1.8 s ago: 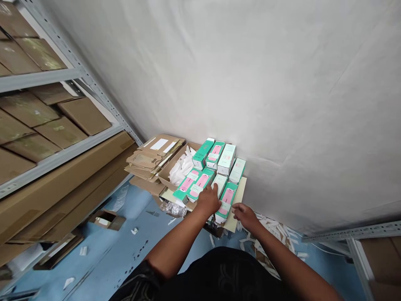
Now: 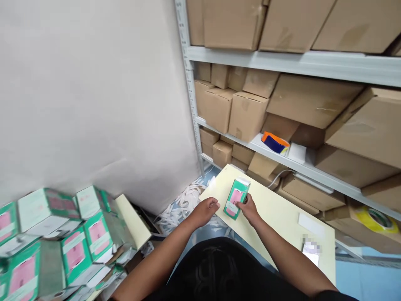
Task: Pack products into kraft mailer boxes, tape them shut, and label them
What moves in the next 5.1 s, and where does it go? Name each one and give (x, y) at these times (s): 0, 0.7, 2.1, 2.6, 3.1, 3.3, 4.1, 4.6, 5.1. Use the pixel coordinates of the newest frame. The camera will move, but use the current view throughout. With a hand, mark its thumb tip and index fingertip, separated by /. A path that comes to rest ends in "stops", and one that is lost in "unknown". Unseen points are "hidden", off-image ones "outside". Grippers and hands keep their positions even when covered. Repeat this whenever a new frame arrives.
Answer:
green and white product box: (236, 199) (252, 197) (251, 188) (250, 189) (249, 189) (249, 190) (249, 190) (248, 190) (246, 187)
pink bottle: hidden hidden hidden hidden hidden hidden (249, 191) (249, 188) (262, 172)
left hand: (219, 204)/(219, 205) (254, 202)/(250, 189) (252, 181)/(255, 179) (249, 187)/(252, 184) (248, 187)/(248, 185) (250, 190)/(250, 186) (243, 195)/(249, 186) (244, 197)/(251, 186) (250, 193)/(252, 174)
right hand: (236, 201)/(240, 195) (246, 206)/(253, 200) (251, 194)/(256, 198) (249, 190)/(255, 191) (249, 193)/(256, 185) (250, 194)/(254, 187) (248, 193)/(252, 192) (248, 189)/(253, 187) (275, 166)/(279, 167)

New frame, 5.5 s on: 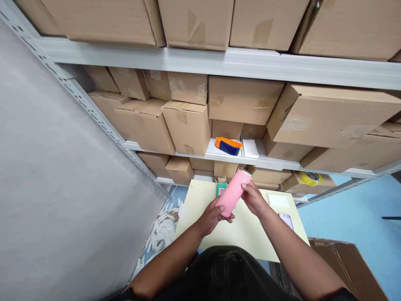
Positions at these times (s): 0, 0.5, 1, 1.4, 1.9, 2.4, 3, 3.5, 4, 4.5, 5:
green and white product box: (221, 190) (221, 190) (221, 190) (221, 190) (221, 190) (221, 190) (221, 190) (221, 190) (221, 196) (224, 200) (225, 207)
pink bottle: (232, 193) (236, 198) (237, 198) (240, 198) (235, 196) (238, 196) (238, 194) (241, 200) (258, 213) (254, 204) (233, 186)
left hand: (225, 206)/(230, 199) (227, 207)/(233, 201) (228, 204)/(237, 203) (235, 207)/(240, 200) (230, 199)/(235, 196) unknown
right hand: (242, 183)/(237, 180) (243, 185)/(234, 186) (243, 187)/(237, 181) (245, 188)/(239, 181) (241, 187)/(237, 181) (241, 185)/(238, 181) (236, 192)/(242, 180) (243, 190)/(246, 183) (259, 206)/(262, 199) (256, 198)/(259, 193) (240, 184)/(245, 179)

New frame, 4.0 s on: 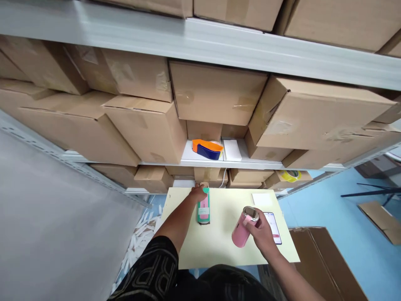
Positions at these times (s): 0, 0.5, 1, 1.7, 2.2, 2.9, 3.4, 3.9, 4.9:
green and white product box: (204, 206) (207, 213) (208, 224) (210, 226) (210, 226) (210, 228) (209, 230) (211, 232) (206, 230)
pink bottle: (244, 227) (240, 217) (216, 200) (215, 215) (213, 220) (210, 228) hidden hidden hidden
left hand: (205, 197)/(205, 187) (205, 206)/(208, 200) (205, 221)/(203, 206) (206, 228)/(207, 219) (207, 231)/(207, 222) (205, 236)/(205, 224) (205, 221)/(206, 208) (207, 238)/(209, 227) (200, 235)/(205, 227)
right hand: (245, 220)/(248, 209) (242, 211)/(245, 202) (223, 197)/(229, 189) (214, 218)/(217, 210) (213, 226)/(214, 213) (219, 234)/(220, 222) (220, 242)/(210, 240) (220, 238)/(217, 236) (213, 230)/(212, 228)

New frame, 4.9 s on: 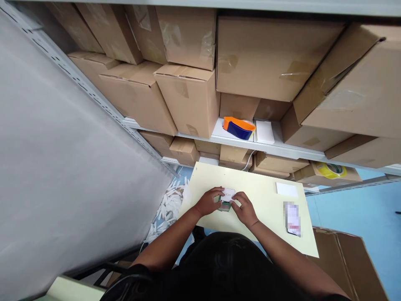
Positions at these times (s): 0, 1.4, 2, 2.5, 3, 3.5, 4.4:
green and white product box: (226, 200) (227, 203) (214, 180) (207, 167) stops
orange and blue tape dispenser: (239, 129) (239, 129) (239, 129) (239, 129) (239, 129) (235, 127) (261, 213)
left hand: (219, 203)/(225, 197) (222, 213)/(221, 197) (209, 188)/(208, 178) (201, 174)/(202, 165) (192, 190)/(191, 184) (189, 215)/(191, 208) (192, 216)/(197, 211)
right hand: (232, 202)/(231, 200) (237, 207)/(232, 200) (217, 190)/(215, 180) (208, 177)/(209, 168) (237, 158)/(237, 151) (237, 134)/(241, 134) (261, 221)/(261, 218)

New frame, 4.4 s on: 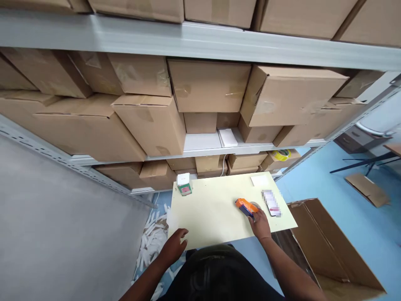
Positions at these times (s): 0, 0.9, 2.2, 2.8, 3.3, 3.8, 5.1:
orange and blue tape dispenser: (247, 208) (251, 211) (256, 212) stops
left hand: (184, 242)/(188, 233) (212, 236)/(211, 229) outside unknown
right hand: (250, 216)/(249, 213) (260, 207)/(257, 206) outside outside unknown

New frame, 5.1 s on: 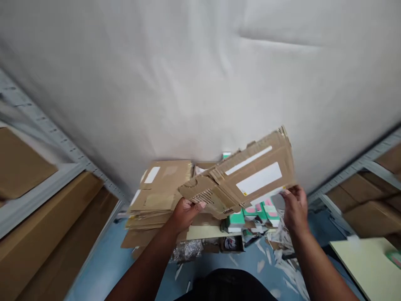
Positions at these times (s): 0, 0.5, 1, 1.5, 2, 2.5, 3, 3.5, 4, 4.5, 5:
kraft mailer box: (241, 177) outside outside outside outside outside outside outside outside outside outside
left hand: (205, 202)/(208, 197) (356, 238)/(344, 220) outside outside outside outside outside outside outside outside outside
right hand: (286, 190)/(290, 182) outside outside outside outside outside outside outside outside outside outside

